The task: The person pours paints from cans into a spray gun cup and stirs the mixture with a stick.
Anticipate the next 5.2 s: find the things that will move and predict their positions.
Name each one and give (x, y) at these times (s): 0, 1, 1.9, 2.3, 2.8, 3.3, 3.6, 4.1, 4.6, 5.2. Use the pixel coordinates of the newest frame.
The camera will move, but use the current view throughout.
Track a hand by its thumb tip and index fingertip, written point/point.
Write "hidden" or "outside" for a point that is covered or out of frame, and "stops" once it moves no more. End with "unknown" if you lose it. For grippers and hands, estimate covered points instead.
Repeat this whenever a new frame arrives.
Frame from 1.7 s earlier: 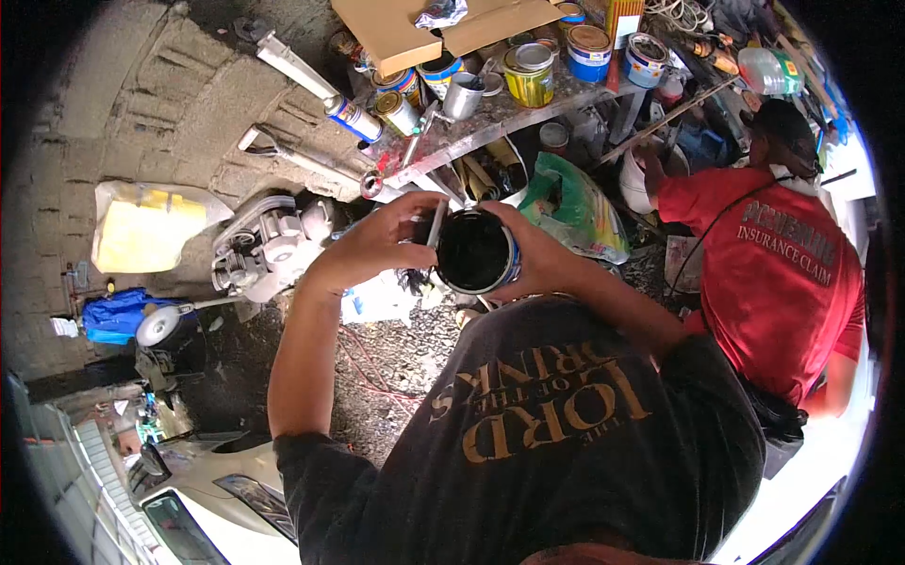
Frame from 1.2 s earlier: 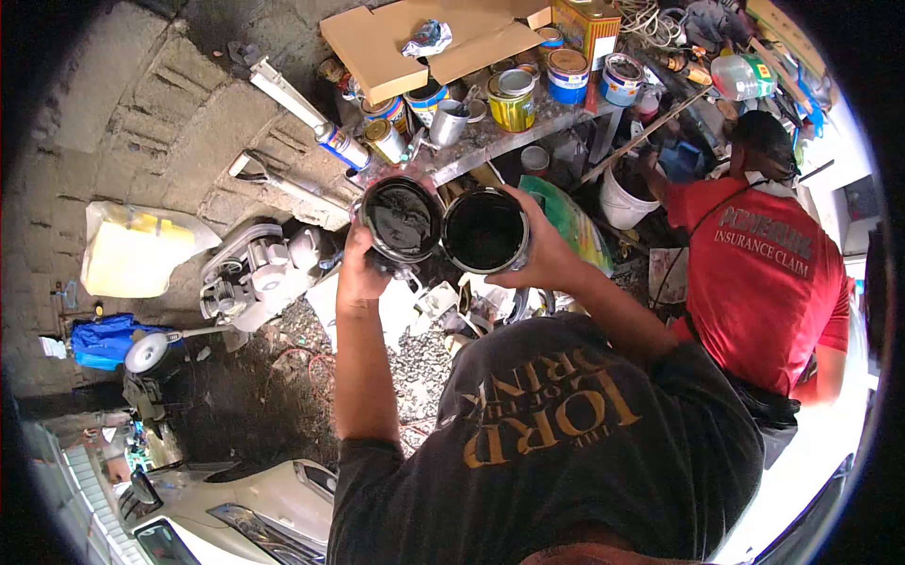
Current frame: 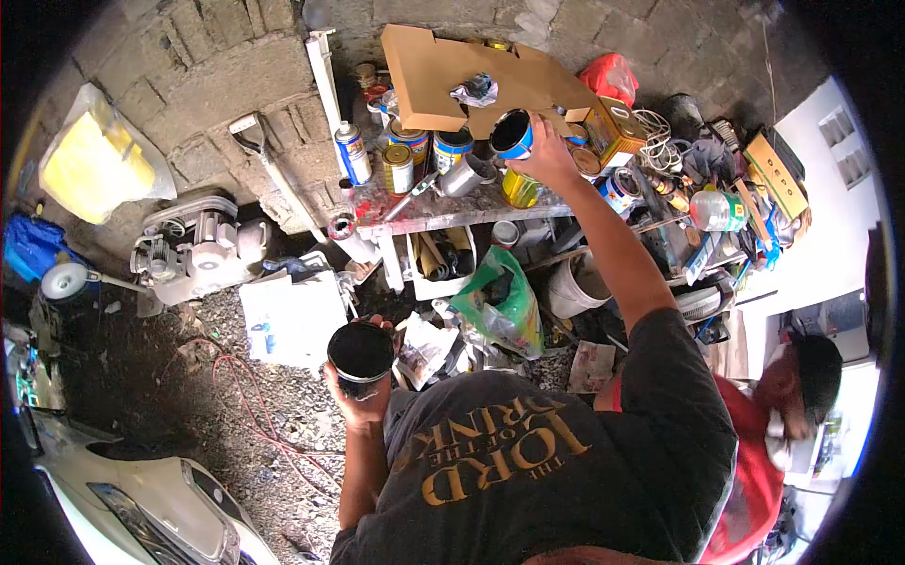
blue and white paint can: (515, 137) (507, 134) (500, 134) (501, 133) (517, 127) (534, 130) (533, 169) (524, 257) (543, 273) (598, 276)
paint can lid with black plastic liner: (361, 355) (359, 341) (362, 341) (363, 340) (369, 337) (386, 330) (436, 237) (543, 252) (550, 265) (598, 270)
right hand: (510, 161)/(533, 108) (506, 157)/(516, 104) (503, 157)/(506, 104) (505, 158)/(508, 104) (507, 141)/(536, 96) (526, 129)/(555, 107) (514, 187)/(563, 150) (500, 285)/(550, 231) (519, 300)/(572, 247) (582, 285)/(616, 267)

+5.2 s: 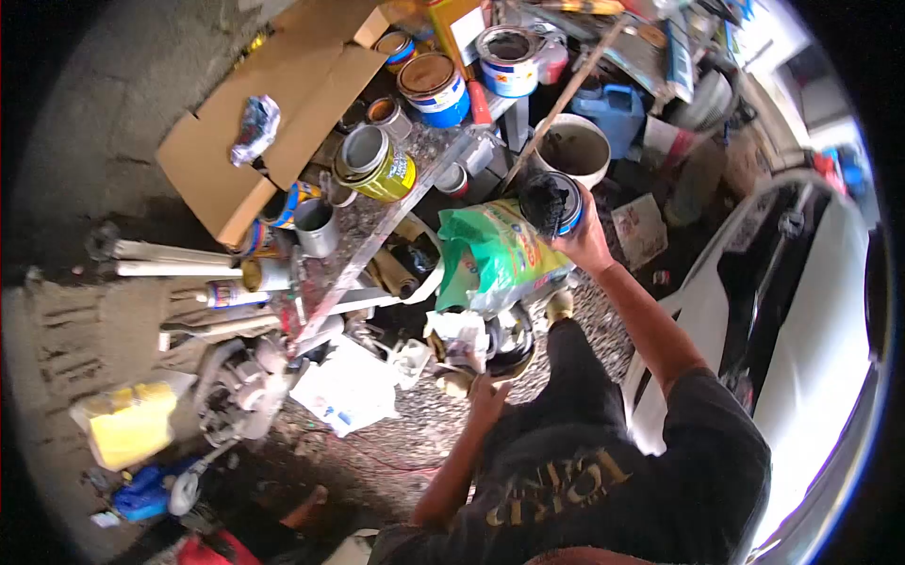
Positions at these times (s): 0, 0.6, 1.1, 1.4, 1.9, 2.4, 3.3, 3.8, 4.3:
blue and white paint can: (553, 210) (438, 206) (507, 183) (573, 204) (600, 246) (596, 243) (447, 185) (418, 197) (419, 197)
paint can lid with black plastic liner: (547, 202) (516, 188) (500, 181) (568, 202) (607, 245) (603, 242) (436, 176) (404, 185) hidden
flat stirring stick: hidden hidden hidden hidden hidden hidden (412, 284) (446, 349) (437, 322)
left hand: (507, 386)/(488, 370) (513, 398)/(486, 399) (426, 208)/(429, 207) (427, 200)/(429, 204) (417, 199)/(416, 204) (421, 209)/(419, 212) (416, 277)/(413, 279) (454, 344)/(452, 343) (442, 318)/(439, 322)
right hand: (539, 237)/(571, 179) (433, 204)/(431, 181) (499, 201)/(516, 165) (558, 222)/(587, 190) (589, 256)/(622, 235) (584, 255)/(620, 232) (439, 195)/(445, 156) (415, 201)/(414, 166) (429, 199)/(411, 177)

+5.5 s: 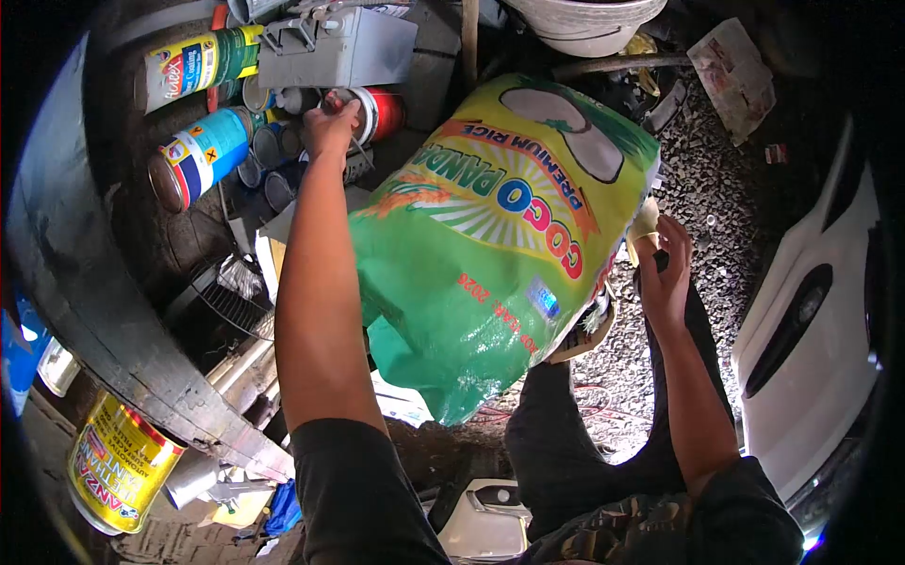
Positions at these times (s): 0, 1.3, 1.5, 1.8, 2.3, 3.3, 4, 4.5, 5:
spray gun with metal cup: (198, 483) (200, 395) (205, 399) (223, 495) outside outside outside outside outside
left hand: (358, 105)/(335, 113) (223, 450)/(232, 439) (233, 456)/(238, 443) (257, 546)/(256, 524) outside outside outside outside outside
right hand: (646, 247)/(661, 220) (649, 536)/(667, 506) outside outside outside outside outside outside outside

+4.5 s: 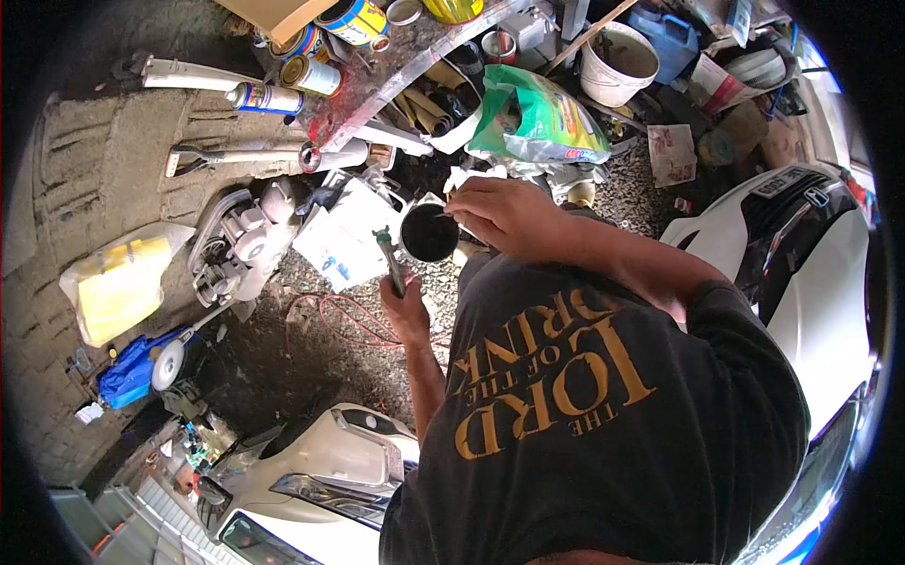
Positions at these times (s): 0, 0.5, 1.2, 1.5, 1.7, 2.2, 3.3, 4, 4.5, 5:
flat stirring stick: (444, 215) (447, 230) (446, 207) (444, 234) (444, 233) hidden hidden (432, 228) (441, 211) (441, 231)
right hand: (465, 225)/(455, 219) (463, 223)/(455, 217) (465, 221)/(457, 214) (463, 224)/(455, 215) (462, 223)/(454, 216) (460, 219)/(457, 214) (446, 213)/(444, 209) (449, 215)/(446, 207) (456, 224)/(447, 218) (457, 220)/(447, 212)

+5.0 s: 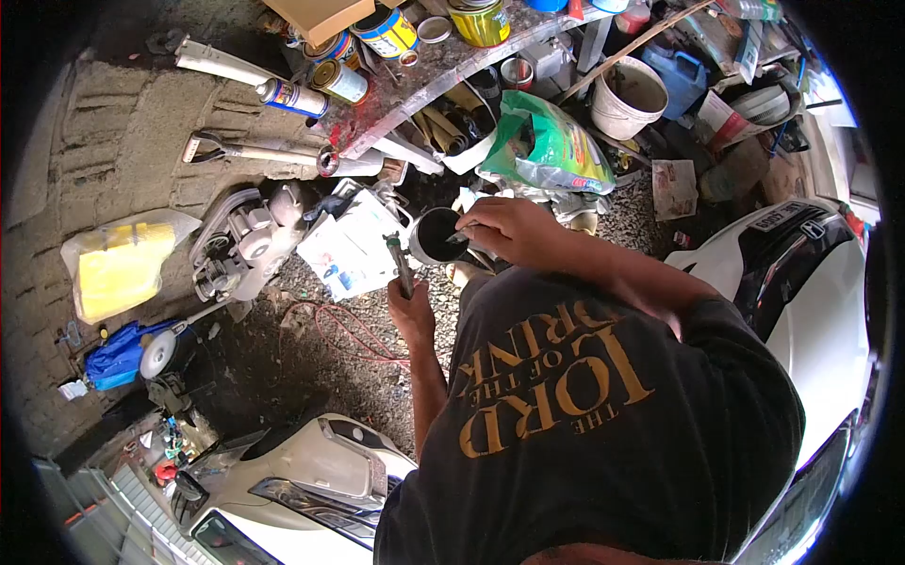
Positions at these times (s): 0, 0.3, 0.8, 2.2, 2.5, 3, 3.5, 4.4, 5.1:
spray gun with metal cup: (427, 242) (425, 240) (427, 241) (428, 240) (424, 238) (427, 240) (432, 212) (444, 204) (424, 240)
flat stirring stick: (458, 237) (456, 211) (451, 238) (451, 233) (457, 206) (456, 210) (445, 166) (443, 193) (464, 228)
left hand: (420, 281)/(412, 280) (420, 281)/(410, 281) (419, 282)/(409, 283) (419, 281)/(409, 282) (414, 282)/(397, 283) (420, 283)/(414, 282) (427, 259)/(426, 255) (426, 255)/(421, 249) (416, 276)/(404, 272)
right hand: (474, 228)/(465, 221) (473, 223)/(466, 216) (471, 227)/(463, 221) (468, 233)/(462, 226) (473, 203)/(467, 199) (495, 169)/(486, 174) (508, 99)/(488, 101) (488, 153)/(477, 144) (485, 248)/(473, 229)

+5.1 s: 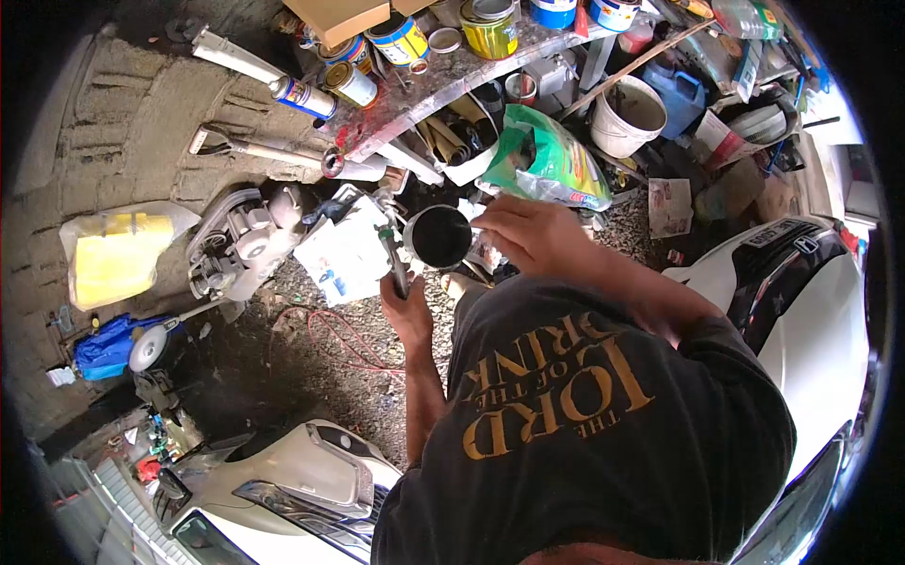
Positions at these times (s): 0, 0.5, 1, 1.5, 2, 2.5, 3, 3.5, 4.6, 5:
spray gun with metal cup: (426, 242) (439, 240) (443, 240) (444, 238) (444, 234) (450, 229) (446, 186) (415, 75) (406, 65) (406, 65)
flat stirring stick: (470, 225) (477, 232) (474, 228) (463, 237) (467, 207) (471, 217) (516, 145) hidden hidden hidden
left hand: (416, 276)/(405, 273) (425, 281)/(414, 279) (429, 282)/(420, 277) (430, 279)/(421, 275) (434, 274)/(426, 272) (438, 270)/(431, 271) (431, 225)/(423, 228) (394, 103)/(386, 101) (411, 123)/(373, 114) (492, 286)/(479, 282)
right hand: (489, 245)/(478, 226) (496, 242)/(489, 231) (489, 232)/(486, 226) (485, 224)/(483, 219) (481, 216)/(481, 210) (478, 211)/(479, 203) (530, 161)/(538, 129) (577, 196)/(582, 174) (575, 230)/(578, 214) (567, 266)/(580, 262)

